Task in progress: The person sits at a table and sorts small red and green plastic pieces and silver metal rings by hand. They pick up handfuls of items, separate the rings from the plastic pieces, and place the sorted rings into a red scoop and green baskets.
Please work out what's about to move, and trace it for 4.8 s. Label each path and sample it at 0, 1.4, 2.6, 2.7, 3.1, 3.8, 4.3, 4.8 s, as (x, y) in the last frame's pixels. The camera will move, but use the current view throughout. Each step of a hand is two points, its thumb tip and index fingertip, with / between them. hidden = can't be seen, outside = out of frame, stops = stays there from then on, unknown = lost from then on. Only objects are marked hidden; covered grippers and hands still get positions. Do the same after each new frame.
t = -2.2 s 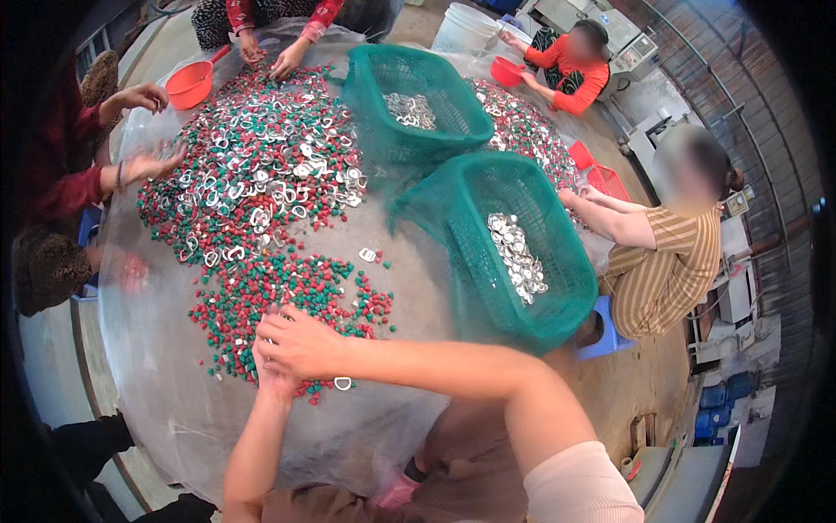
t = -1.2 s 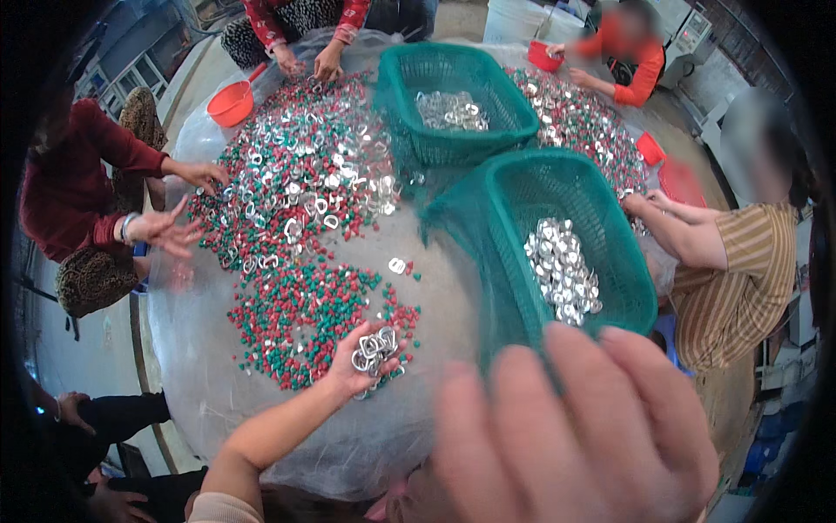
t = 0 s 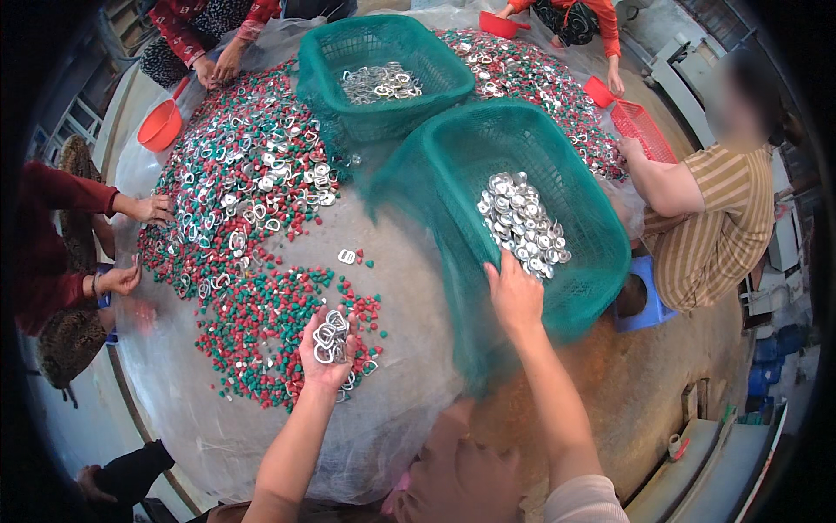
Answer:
red plastic scoop: (499, 24) (499, 24) (208, 383) (199, 394) (188, 399) (405, 228) (388, 228) (388, 228)
handful of silver D-rings: (330, 337) (319, 310) (213, 380) (205, 399) (195, 406) (401, 239) (378, 240) (378, 240)
left hand: (311, 316)/(321, 305) (301, 286)/(312, 277) (170, 366)/(188, 353) (160, 389)/(174, 375) (150, 405)/(144, 395) (284, 318)/(287, 304) (353, 386)/(350, 372) (292, 364)/(297, 367)
right hand: (487, 266)/(506, 254) (555, 97)/(577, 57) (258, 401)/(250, 401) (243, 408)/(237, 409) (233, 411)/(225, 411) (422, 279)/(422, 271) (378, 371)/(372, 355) (385, 350)/(383, 338)

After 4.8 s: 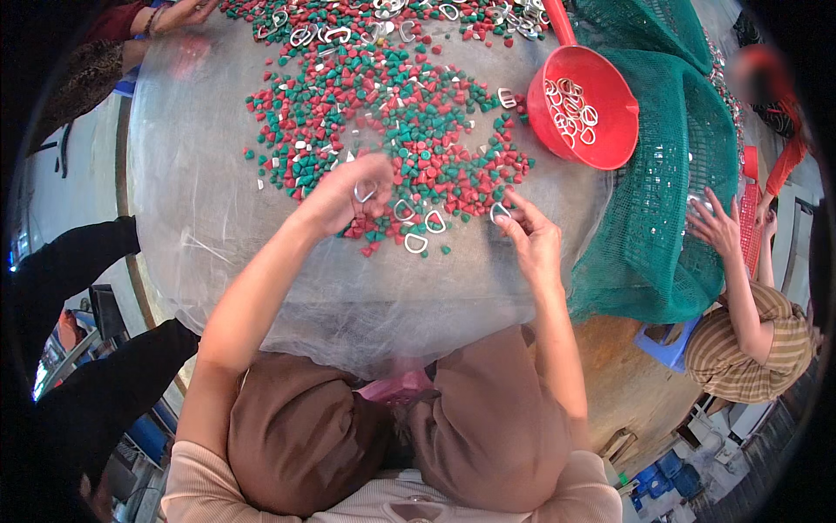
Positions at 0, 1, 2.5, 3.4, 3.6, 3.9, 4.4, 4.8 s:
small pile of red and green plastic pieces: (385, 137) (385, 137) (385, 137) (385, 137) (385, 137) (381, 151) (346, 166) (357, 196)
few silver D-rings: (421, 225) (400, 235) (525, 133) hidden hidden hidden hidden hidden
small silver buckle: (507, 98) (507, 98) (507, 98) (452, 132) (438, 142) (458, 136) (474, 139) (486, 143)
left hand: (390, 175)/(391, 181) (383, 230)/(385, 228) (488, 130)/(479, 117) (416, 120)/(422, 109) (420, 141)/(424, 129) (416, 76)/(421, 47) (288, 107)/(291, 87) (332, 149)/(343, 123)
right hand: (498, 220)/(502, 206) (444, 223)/(447, 205) (526, 121)/(521, 118) (425, 171)/(440, 138) (435, 153)/(444, 128) (456, 141)/(463, 133) (372, 128)/(377, 109) (370, 157)/(374, 146)

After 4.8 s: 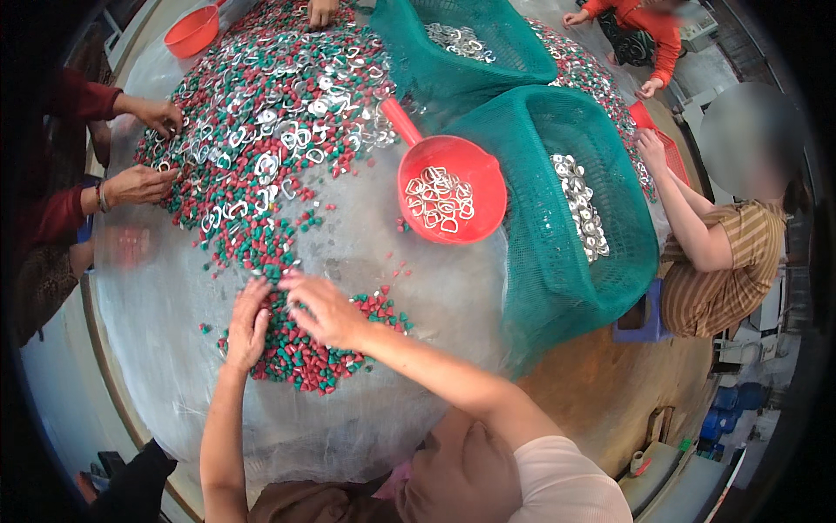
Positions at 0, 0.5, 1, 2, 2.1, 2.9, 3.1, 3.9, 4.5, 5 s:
small silver buckle: (379, 265) (391, 263) (424, 257) (422, 295) stops
batch of mixed plastic pieces and metal parts: hidden (270, 177) (270, 177) (264, 168) (266, 170) (241, 293) stops
left hand: (266, 311)/(267, 286) (385, 389)/(401, 361) (380, 254)/(379, 226) (231, 177)/(220, 165) (234, 171)/(225, 159) (217, 280)/(225, 269) (258, 261)/(254, 253) (235, 266)/(245, 266) (245, 264)/(247, 264) (270, 296)/(259, 289)
right hand: (295, 311)/(295, 301) (396, 275)/(396, 264) (427, 264)/(430, 257) (321, 121)/(341, 96) (295, 134)/(311, 110) (319, 246)/(308, 239) (276, 227)/(262, 221) (304, 253)/(309, 244) (299, 310)/(288, 291) (292, 262)/(286, 256)

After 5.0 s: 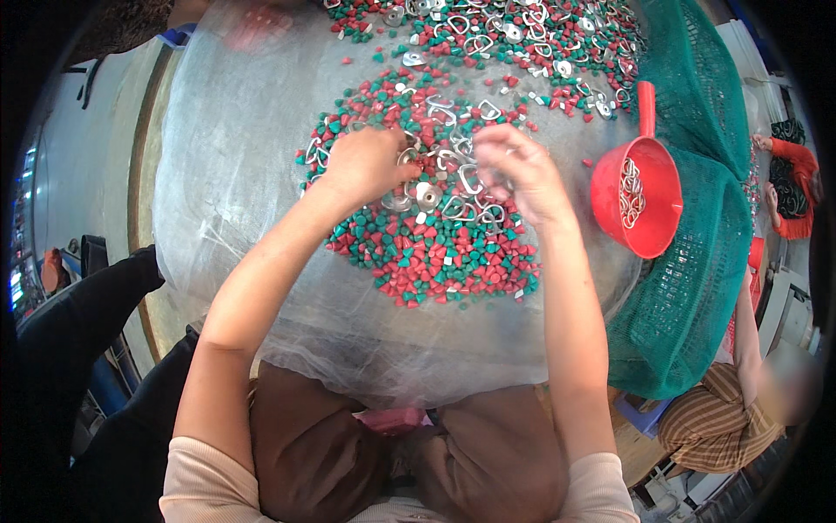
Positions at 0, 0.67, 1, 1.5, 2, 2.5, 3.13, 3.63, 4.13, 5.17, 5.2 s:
handful of silver discs: hidden hidden (476, 183) (510, 192) (475, 193) (610, 254) (699, 309) hidden hidden hidden hidden
few silver discs: hidden (326, 142) (354, 177) (335, 172) (311, 167) hidden hidden hidden hidden hidden hidden
few silver discs: hidden hidden hidden hidden hidden hidden hidden (308, 191) (292, 184) (398, 194) (401, 194)
left hand: (409, 167)/(398, 151) (343, 111)/(349, 123) (355, 188)/(357, 164) (340, 181)/(341, 171) (300, 136)/(321, 141) (595, 204)/(638, 181) (591, 260)/(656, 232) (305, 198)/(301, 180) (296, 158)/(309, 166) (386, 184)/(384, 198) (392, 187)/(388, 200)
right hand: (484, 155)/(474, 142) (433, 199)/(440, 182) (458, 193)/(463, 178) (500, 171)/(493, 166) (455, 200)/(457, 184) (607, 185)/(588, 159) (700, 301)/(719, 300) (503, 172)/(498, 157) (496, 170)/(494, 142) (474, 179)/(467, 174) (448, 191)/(446, 185)

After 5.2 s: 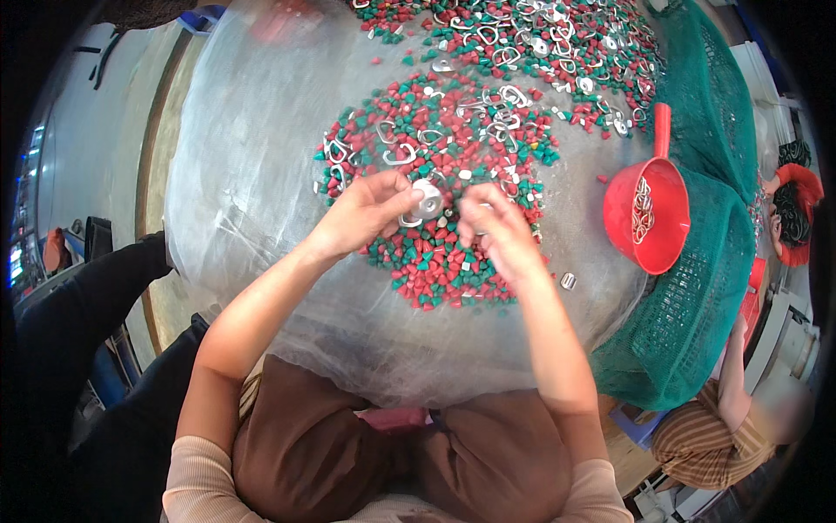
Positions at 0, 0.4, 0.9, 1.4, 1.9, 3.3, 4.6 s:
few silver discs: (425, 199) (404, 189) (315, 177) (450, 160) (695, 293) hidden hidden
handful of silver discs: (496, 218) (511, 200) (444, 67) (450, 160) (695, 293) hidden hidden
small bunch of silver rings: hidden hidden hidden hidden (494, 217) (482, 226) (573, 176)
left hand: (416, 191)/(411, 204) (397, 190)/(397, 185) (314, 132)/(333, 145) (370, 147)/(381, 119) (448, 210)/(454, 177) (462, 138)/(466, 138) (465, 104)/(460, 96)
right hand: (471, 199)/(468, 192) (519, 188)/(505, 177) (437, 72)/(445, 57) (465, 103)/(429, 119) (719, 272)/(706, 269) (481, 227)/(490, 213) (584, 150)/(566, 146)

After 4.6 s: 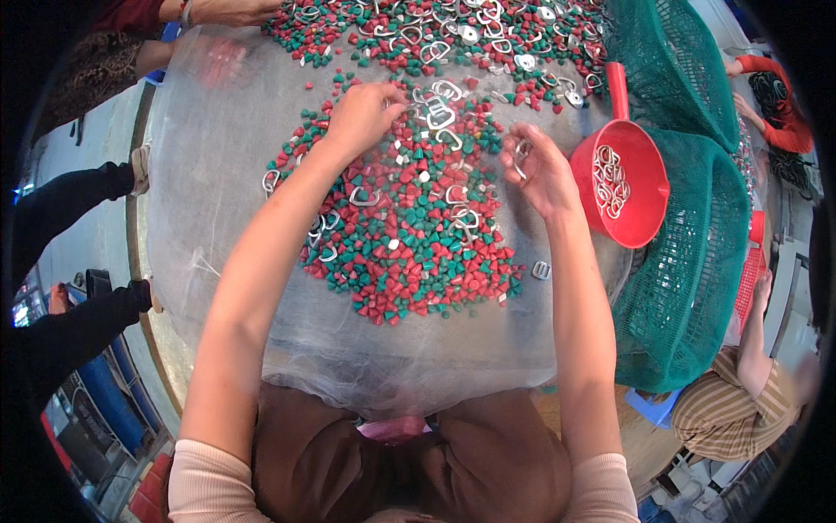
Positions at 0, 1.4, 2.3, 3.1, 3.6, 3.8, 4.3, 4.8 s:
small bunch of silver rings: (521, 160) (474, 95) (480, 190) (653, 186) hidden hidden hidden hidden
left hand: (403, 110)/(398, 103) (401, 161)/(406, 159) (447, 189)/(446, 188) (646, 181)/(635, 152) (467, 151)/(471, 132) (341, 222)/(352, 202) (287, 165)/(293, 158) (276, 187)/(276, 171)
right hand: (529, 130)/(511, 130) (469, 110)/(471, 102) (489, 199)/(486, 190) (670, 200)/(675, 192) (594, 173)/(596, 159) (714, 232)/(719, 230) (395, 190)/(385, 178) (345, 138)/(347, 132)

